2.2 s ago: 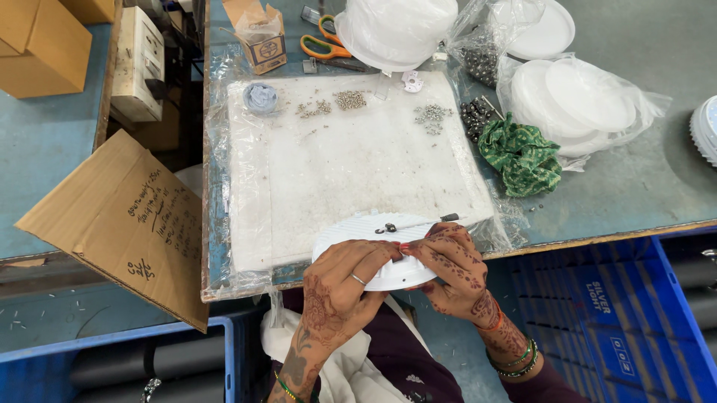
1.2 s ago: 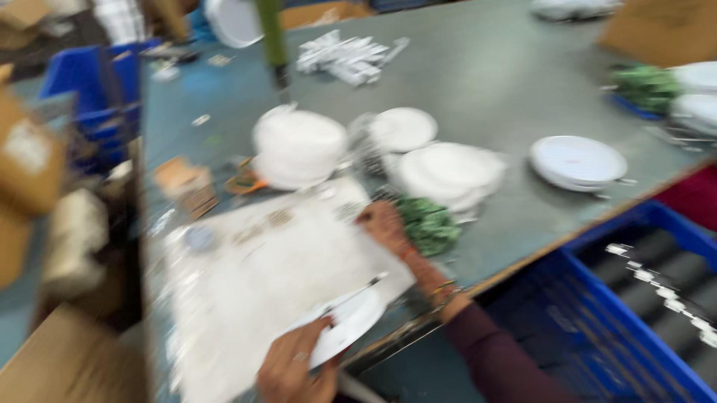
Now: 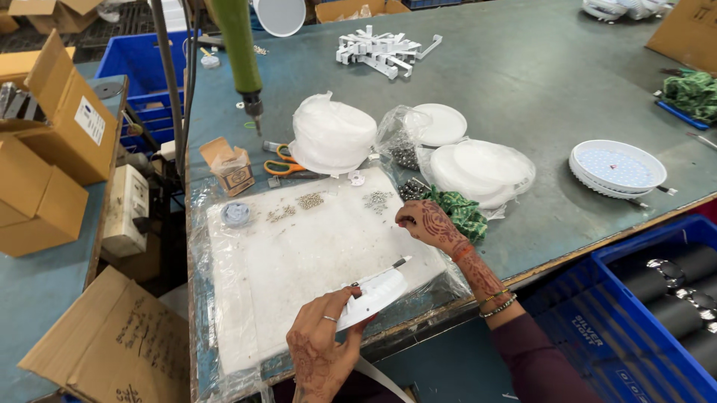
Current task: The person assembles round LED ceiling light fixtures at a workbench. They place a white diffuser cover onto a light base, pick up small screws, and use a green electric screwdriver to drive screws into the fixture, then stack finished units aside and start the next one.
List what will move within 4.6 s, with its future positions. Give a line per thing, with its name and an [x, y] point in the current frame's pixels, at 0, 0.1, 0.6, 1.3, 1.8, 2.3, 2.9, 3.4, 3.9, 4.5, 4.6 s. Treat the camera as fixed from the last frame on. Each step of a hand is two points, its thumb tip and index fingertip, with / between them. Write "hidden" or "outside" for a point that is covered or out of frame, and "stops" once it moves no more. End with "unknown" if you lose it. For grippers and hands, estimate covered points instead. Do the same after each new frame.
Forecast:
round white LED light fixture: [364, 299] [365, 300] [367, 294] [363, 281] [362, 276] [357, 273] stops
green electric screwdriver: [239, 50] [239, 50] [239, 50] [239, 50] [239, 50] [239, 50] [239, 50] [336, 51] [370, 93] [385, 107] [386, 111]
small metal screw: hidden hidden [387, 220] [370, 279] [369, 272] [363, 267] hidden hidden hidden hidden hidden
left hand: [360, 321]/[352, 290] [362, 322]/[353, 291] [367, 311]/[358, 282] [378, 290]/[357, 265] [375, 286]/[353, 260] [364, 279]/[357, 258] [351, 274]/[345, 257] [341, 270]/[334, 253] [347, 270]/[338, 254] stops
right hand: [406, 223]/[402, 222] [404, 225]/[400, 225] [391, 220]/[388, 214] [391, 279]/[373, 277] [389, 274]/[373, 272] [399, 278]/[365, 271] [336, 25]/outside [376, 28]/[313, 56] [414, 74]/[335, 113] [426, 104]/[343, 145] [430, 116]/[341, 152]

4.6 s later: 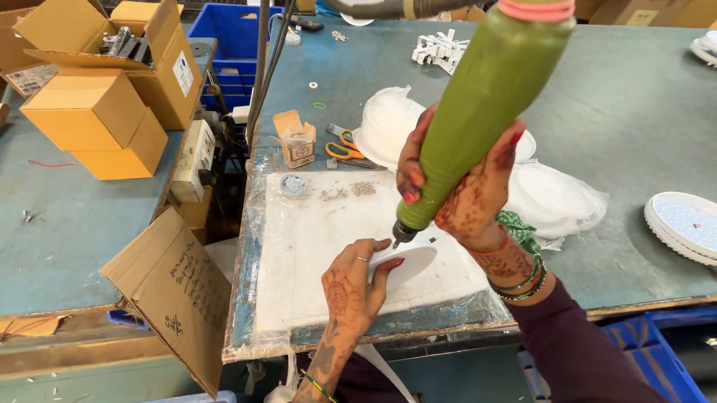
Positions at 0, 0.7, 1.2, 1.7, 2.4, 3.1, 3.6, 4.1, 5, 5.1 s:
round white LED light fixture: [397, 264] [371, 257] [383, 288] [373, 297] [376, 305] [375, 297] [377, 294] [384, 285] [393, 282] [391, 279]
green electric screwdriver: [476, 114] [368, 46] stops
left hand: [395, 259]/[384, 242] [317, 264]/[303, 252] [384, 317]/[366, 280] [383, 323]/[388, 291] [378, 340]/[385, 302] [370, 325]/[384, 290] [382, 323]/[390, 287] [390, 307]/[389, 272] [392, 299]/[394, 270] [391, 299]/[393, 268]
right hand: [531, 127]/[425, 145] [433, 284]/[445, 219] [412, 296]/[399, 269] [413, 307]/[393, 282] [412, 338]/[395, 299] [403, 319]/[401, 291] [429, 294]/[407, 282] [444, 216]/[443, 212] [417, 284]/[414, 274] [415, 292]/[406, 282]

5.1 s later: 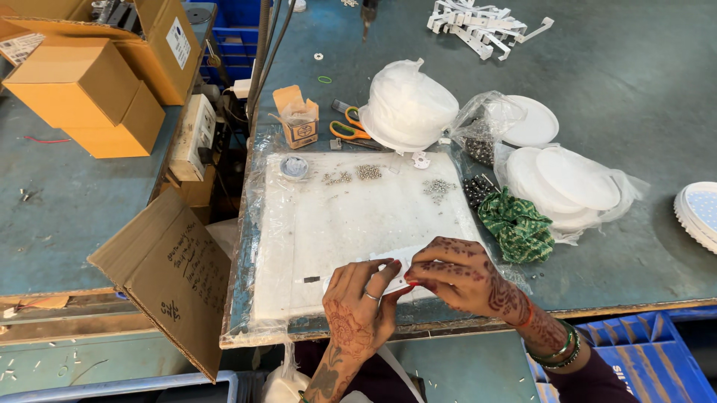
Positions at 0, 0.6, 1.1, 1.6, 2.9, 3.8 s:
round white LED light fixture: [394, 271] [395, 266] [395, 256] [392, 250] [395, 247] [395, 254]
green electric screwdriver: [369, 11] [369, 11] [369, 11] [451, 16] [499, 95] [482, 101]
left hand: [393, 291]/[396, 261] [392, 282]/[398, 253] [393, 271]/[397, 245] [393, 265]/[396, 238] [390, 258]/[394, 232] [397, 264]/[399, 239]
right hand: [419, 284]/[409, 274] [431, 276]/[412, 270] [457, 181]/[467, 156] outside [554, 101]/[439, 114] [553, 87]/[438, 131]

